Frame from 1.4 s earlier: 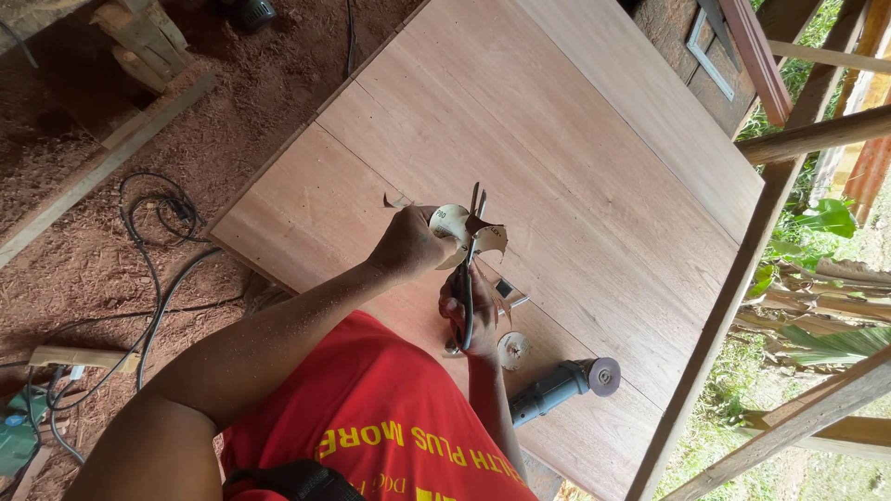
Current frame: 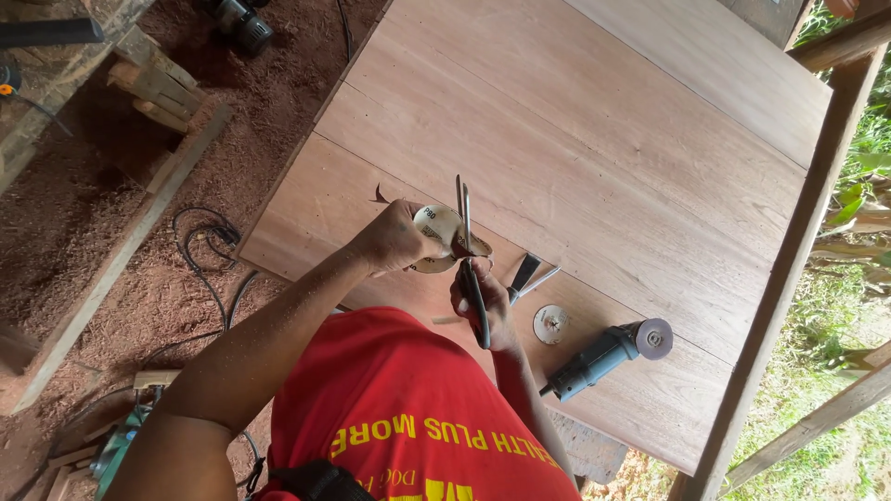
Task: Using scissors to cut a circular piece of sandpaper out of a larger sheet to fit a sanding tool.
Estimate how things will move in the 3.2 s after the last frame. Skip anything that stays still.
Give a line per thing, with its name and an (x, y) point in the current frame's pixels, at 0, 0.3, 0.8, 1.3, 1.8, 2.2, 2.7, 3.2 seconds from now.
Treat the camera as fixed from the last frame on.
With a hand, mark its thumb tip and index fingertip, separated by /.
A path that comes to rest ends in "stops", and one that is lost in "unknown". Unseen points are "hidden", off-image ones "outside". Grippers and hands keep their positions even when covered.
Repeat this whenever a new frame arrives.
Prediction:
black-handled scissors: (468, 262) (467, 266) (491, 255) (483, 276) (503, 304) (445, 311) (401, 312) (375, 312)
round sandpaper piece: (437, 234) (435, 238) (434, 264) (383, 245) (415, 220) hidden hidden hidden
large sandpaper sheet with cutouts: hidden hidden (452, 284) (452, 284) (437, 299) (234, 259) outside outside
left hand: (447, 254)/(457, 238) (442, 257)/(456, 241) (438, 279)/(452, 264) (390, 234)/(380, 211) (449, 246)/(448, 236) (289, 252)/(285, 245) outside outside
right hand: (456, 303)/(460, 262) (458, 305)/(463, 264) (484, 291)/(482, 255) (493, 310)/(473, 284) (513, 347)/(489, 315) (461, 335)/(445, 307) (407, 328)/(403, 306) (380, 339)/(381, 332)

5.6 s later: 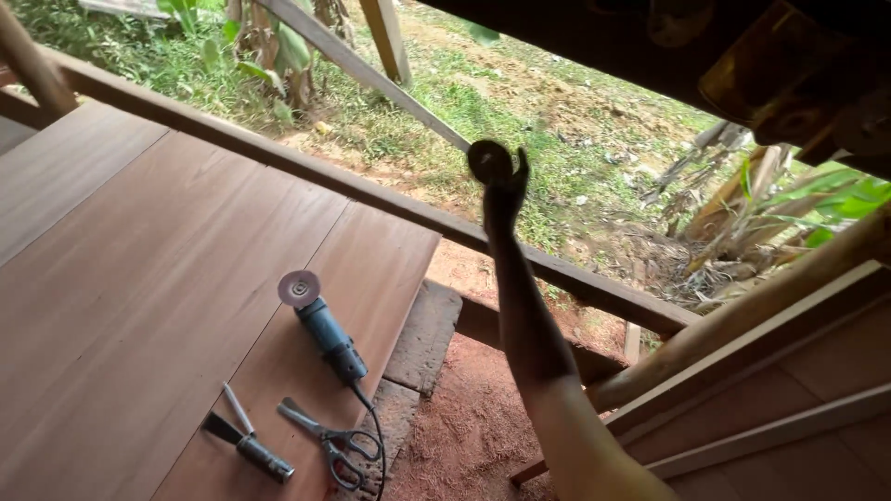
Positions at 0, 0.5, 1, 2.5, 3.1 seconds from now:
black-handled putty knife: (246, 445) (246, 445) (246, 445) (220, 492) outside
white pen: (238, 408) (238, 408) (238, 408) hidden outside
right hand: (496, 164)/(520, 147) (683, 25)/(698, 19) (635, 98)/(659, 96) (221, 488)/(232, 479) outside

